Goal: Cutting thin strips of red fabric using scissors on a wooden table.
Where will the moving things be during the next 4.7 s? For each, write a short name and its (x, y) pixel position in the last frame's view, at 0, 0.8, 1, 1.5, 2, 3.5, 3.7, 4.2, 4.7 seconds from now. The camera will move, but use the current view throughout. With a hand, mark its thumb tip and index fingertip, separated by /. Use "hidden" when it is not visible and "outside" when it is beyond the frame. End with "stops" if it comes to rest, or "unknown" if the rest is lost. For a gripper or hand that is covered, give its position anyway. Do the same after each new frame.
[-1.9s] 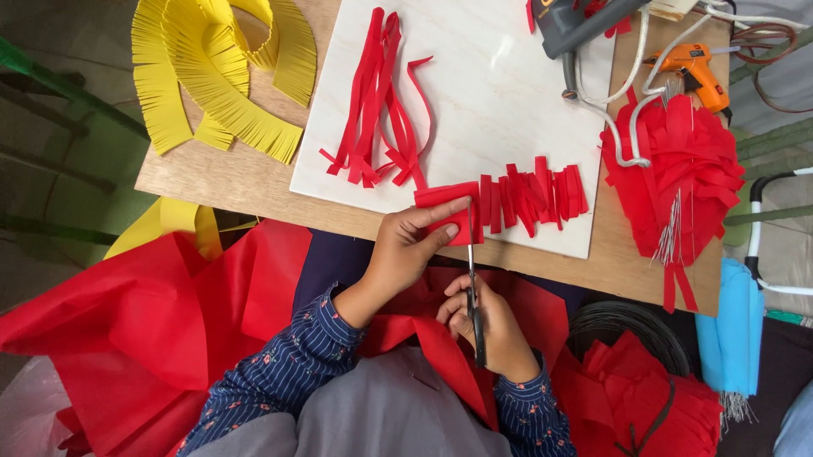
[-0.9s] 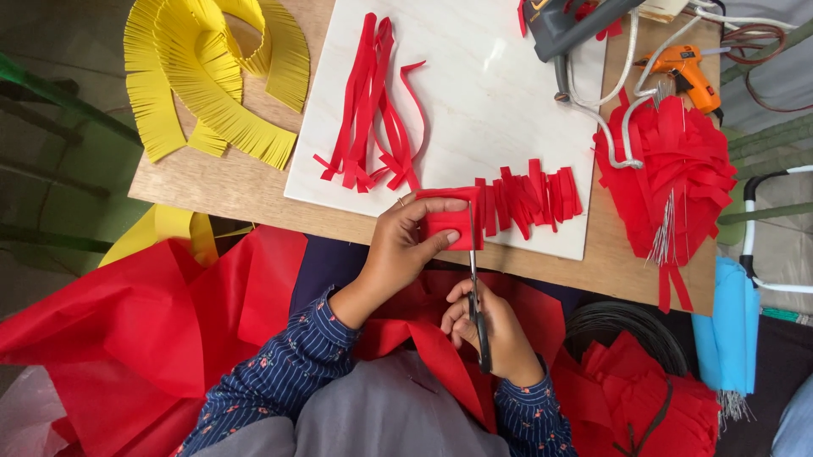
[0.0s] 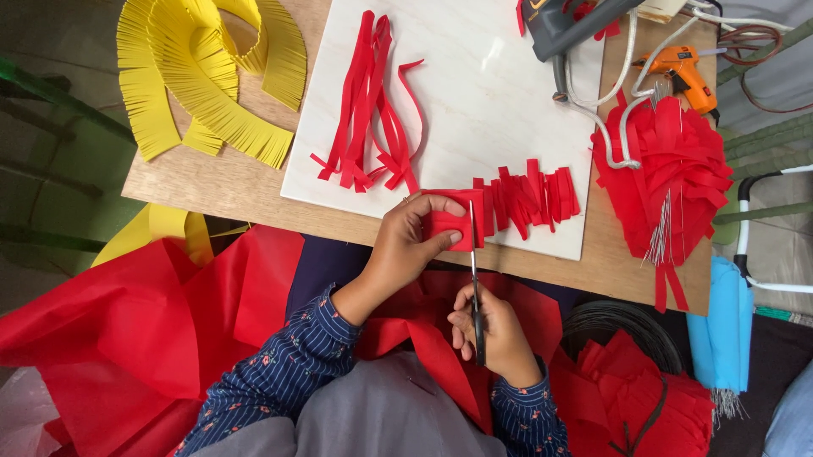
black-handled scissors: (475, 287) (479, 266) (484, 260) (529, 248) (564, 235) (470, 281) (472, 282) (476, 278) (480, 270)
left hand: (457, 235)/(459, 213) (467, 235)/(468, 209) (472, 235)/(473, 209) (467, 237)/(471, 212) (463, 254)/(470, 233) (454, 232)/(461, 196) (455, 232)/(461, 196) (460, 232)/(466, 196) (466, 240)/(472, 206)
right hand: (449, 313)/(458, 314) (453, 296)/(458, 294) (457, 287)/(461, 286) (483, 271)/(496, 256) (480, 245)/(521, 252) (447, 314)/(455, 300) (451, 308)/(456, 300) (451, 307)/(463, 310) (457, 302)/(464, 304)

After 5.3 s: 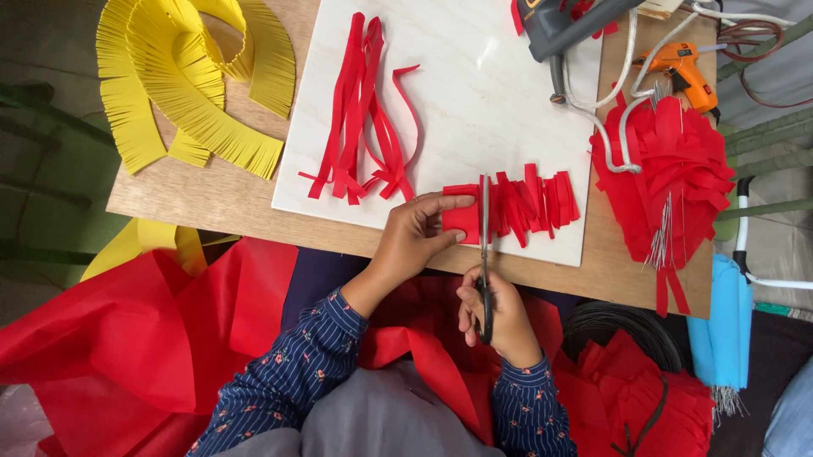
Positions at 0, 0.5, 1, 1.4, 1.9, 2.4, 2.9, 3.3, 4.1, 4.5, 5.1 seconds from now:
black-handled scissors: (485, 264) (564, 238) (559, 238) (500, 277) (467, 299) (466, 299) (468, 296) (469, 290) (477, 279) (482, 271) (482, 266)
folded red fabric piece: (464, 215) (467, 242) (463, 248) (441, 218) (449, 227) (451, 228) (453, 227) (454, 224) (463, 223) (470, 215) (470, 212)
left hand: (462, 235)/(465, 199) (472, 268)/(479, 227) (459, 274)/(470, 225) (434, 246)/(434, 197) (443, 255)/(449, 205) (446, 256)/(451, 206) (447, 254)/(451, 203) (450, 252)/(453, 201) (459, 248)/(465, 205) (467, 239)/(474, 197) (467, 234)/(475, 195)
right hand: (461, 286)/(462, 289) (477, 253)/(516, 259) (478, 258)/(517, 259) (470, 317)/(472, 289) (444, 338)/(447, 316) (445, 331)/(449, 317) (441, 325)/(457, 324) (443, 321)/(457, 326) (452, 305)/(460, 308) (456, 292)/(465, 299) (455, 289)/(467, 296)

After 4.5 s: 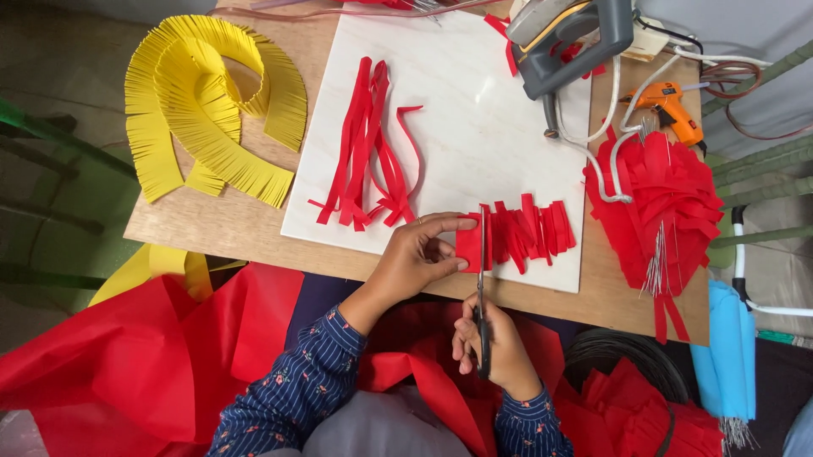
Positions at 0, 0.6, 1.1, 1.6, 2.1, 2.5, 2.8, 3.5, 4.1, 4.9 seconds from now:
black-handled scissors: (481, 297) (482, 292) (471, 318) (465, 320) (467, 317) (469, 316) (470, 312) stops
folded red fabric piece: (469, 242) (469, 240) (452, 232) (451, 244) (457, 245) (457, 245) (457, 244) (459, 249) stops
left hand: (467, 266)/(473, 226) (466, 261)/(473, 224) (451, 257)/(451, 211) (456, 273)/(457, 221) (461, 274)/(462, 222) (462, 274)/(465, 219) (463, 272)/(466, 219) (465, 278)/(464, 216) (457, 239)/(451, 250) (459, 242)/(452, 251)
right hand: (456, 318)/(466, 324) (456, 314)/(467, 321) (453, 348)/(454, 343) (444, 345)/(452, 343) (443, 346)/(456, 344) (444, 345)/(458, 346) (444, 343)/(458, 346) (447, 338)/(460, 342) stops

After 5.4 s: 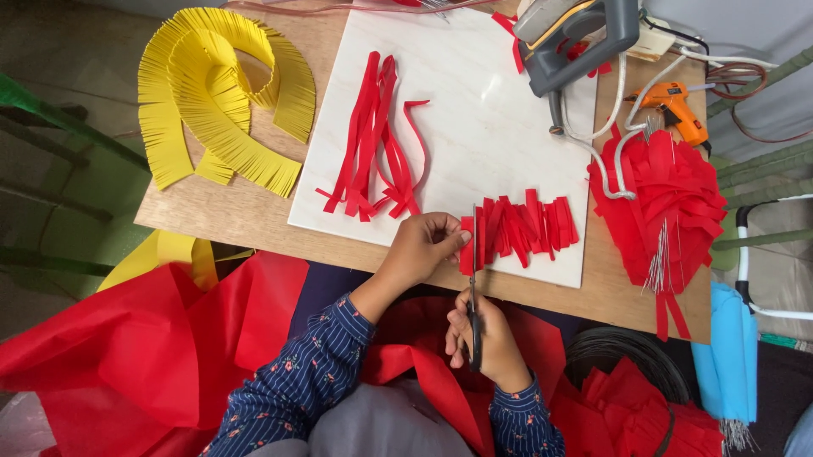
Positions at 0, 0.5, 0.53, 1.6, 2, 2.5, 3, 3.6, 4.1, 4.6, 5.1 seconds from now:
black-handled scissors: (473, 292) (511, 296) (520, 299) (560, 338) (511, 340) (471, 243) (544, 269) (544, 336) (520, 343) (615, 292) (569, 378)
folded red fabric piece: (466, 245) (450, 275) (448, 283) (433, 327) (358, 345) (418, 277) (430, 275) (418, 245) (420, 221) (468, 286) (455, 256)
thin red fabric strip: (480, 239) (480, 239) (480, 239) (480, 239) (480, 239) (470, 257) (458, 278) (456, 290) (446, 284) (506, 285) (438, 331)
left hand: (468, 234)/(458, 245) (453, 265)/(442, 260) (451, 272)/(442, 262) (387, 284)/(391, 285) (291, 250)/(304, 263) (420, 281)/(433, 290) (460, 278)/(462, 272) (442, 252)/(444, 264) (435, 218)/(454, 248) (488, 290)/(485, 317) (464, 260)/(494, 256)
right hand: (448, 311)/(460, 318) (467, 329)/(478, 318) (465, 327)/(483, 317) (478, 379)/(517, 365) (480, 361)/(499, 355) (458, 266)/(486, 254) (459, 288)/(504, 290) (474, 357)/(507, 356) (459, 361)/(494, 363) (512, 290)/(565, 301) (503, 313)/(542, 323)

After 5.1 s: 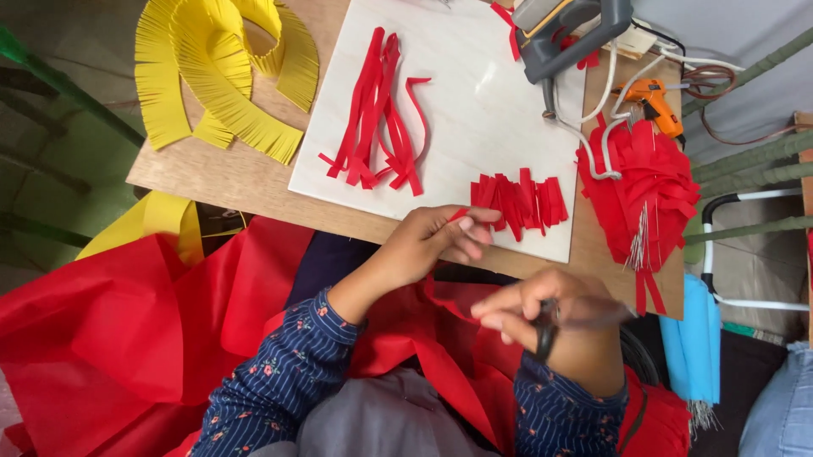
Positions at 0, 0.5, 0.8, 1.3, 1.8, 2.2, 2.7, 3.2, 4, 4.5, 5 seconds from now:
black-handled scissors: (569, 320) (530, 263) (534, 248) (536, 217) (536, 174) (548, 155) (584, 214) (639, 256) (528, 319) (546, 328) (588, 219)
folded red fabric piece: (457, 217) (472, 239) (474, 250) (482, 242) (436, 223) (445, 233) (455, 216) (417, 226) (404, 200) (406, 212) (449, 228)
thin red fabric strip: (438, 292) (471, 240) (474, 251) (482, 242) (436, 223) (445, 233) (454, 216) hidden hidden hidden hidden
thin red fabric strip: hidden hidden hidden hidden hidden (521, 174) (495, 223) (484, 236) (443, 268) (431, 254) (472, 295)
left hand: (467, 220)/(495, 218) (482, 256)/(485, 257) (474, 277)/(466, 287) (481, 251)/(478, 271) (432, 231)/(440, 253) (443, 239)/(451, 256) (491, 242)/(482, 219) (460, 228)/(446, 234) (420, 201)/(396, 229) (433, 212)/(432, 227) (471, 234)/(446, 261)
right hand: (506, 264)/(545, 270) (484, 239)/(518, 258) (475, 252)/(514, 263) (485, 239)/(519, 240) (500, 201)/(536, 204) (521, 184)/(540, 183) (498, 231)/(536, 237) (558, 239)/(597, 260) (473, 339)/(494, 338) (500, 351)/(522, 341) (488, 251)/(540, 245)

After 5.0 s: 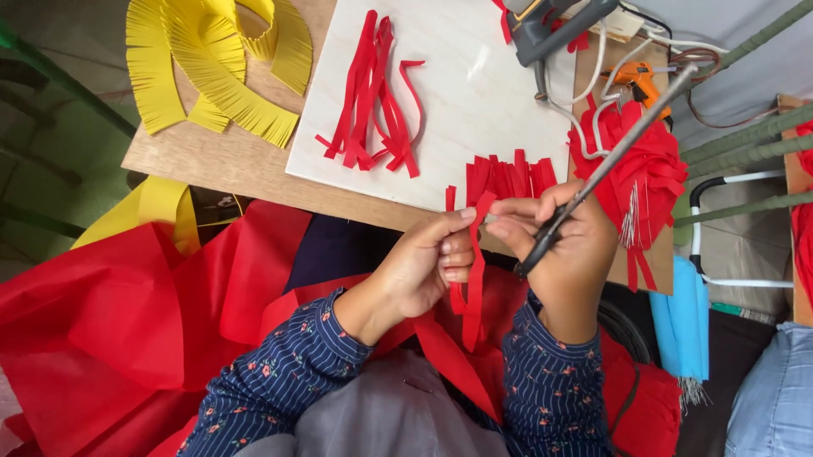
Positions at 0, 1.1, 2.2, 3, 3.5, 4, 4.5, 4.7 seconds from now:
black-handled scissors: (587, 188) (559, 252) (572, 229) (531, 211) (483, 139) (456, 148) (468, 143) (459, 147)
folded red fabric piece: (451, 203) (491, 216) (483, 230) (474, 248) (437, 273) stops
thin red fabric strip: (475, 267) (494, 213) (486, 230) (474, 248) (437, 273) stops
left hand: (473, 209)/(449, 235) (488, 227)/(505, 253) (474, 232)/(484, 257) (467, 256)/(469, 279) (425, 278)/(425, 299) stops
right hand: (491, 222)/(541, 215) (500, 221)/(535, 246) (489, 232)/(531, 242) (480, 229)/(504, 226) (503, 165)/(503, 162) (476, 177)/(475, 153) (494, 170)/(489, 150) (485, 177)/(478, 155)

